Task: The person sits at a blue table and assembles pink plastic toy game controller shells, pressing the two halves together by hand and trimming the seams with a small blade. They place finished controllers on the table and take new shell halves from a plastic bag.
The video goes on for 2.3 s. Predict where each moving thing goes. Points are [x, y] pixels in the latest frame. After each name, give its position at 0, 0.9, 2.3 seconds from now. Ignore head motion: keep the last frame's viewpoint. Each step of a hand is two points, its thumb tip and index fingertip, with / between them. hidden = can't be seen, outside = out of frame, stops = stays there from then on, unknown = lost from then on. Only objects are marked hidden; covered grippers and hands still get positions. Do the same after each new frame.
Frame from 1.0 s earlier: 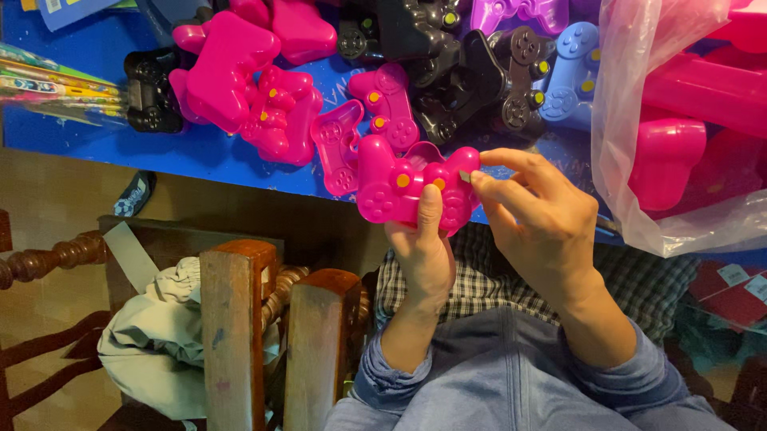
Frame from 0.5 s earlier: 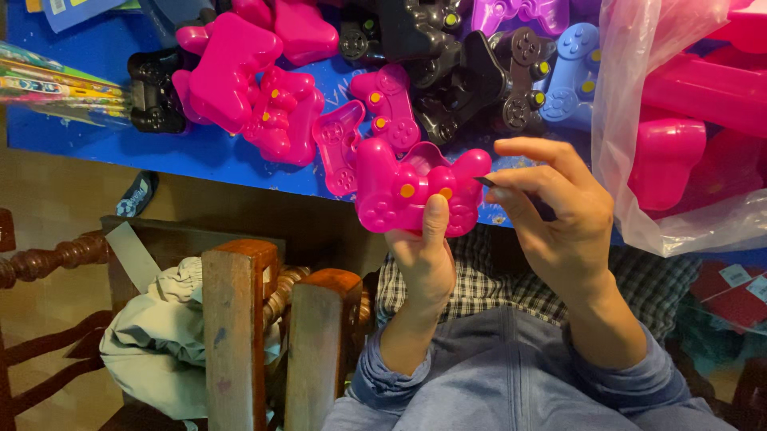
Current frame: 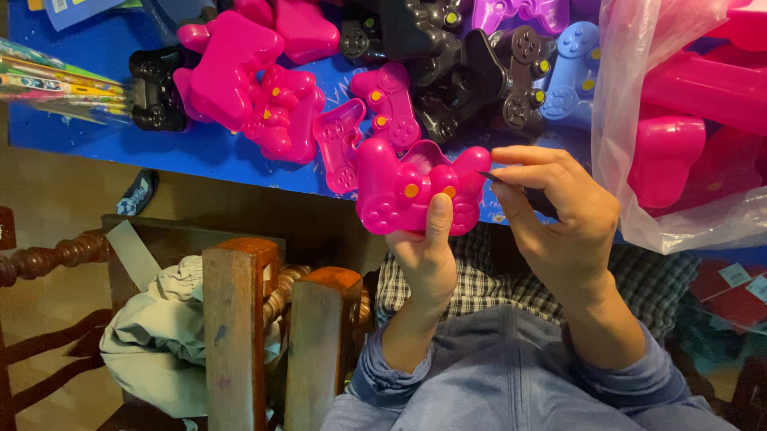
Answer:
small metal blade: [491, 178] [477, 181] [471, 182]
left hand: [440, 201]/[426, 178] [439, 200]/[419, 175] [435, 206]/[403, 179]
right hand: [496, 182]/[502, 168] [489, 189]/[490, 182] [484, 186]/[486, 181]

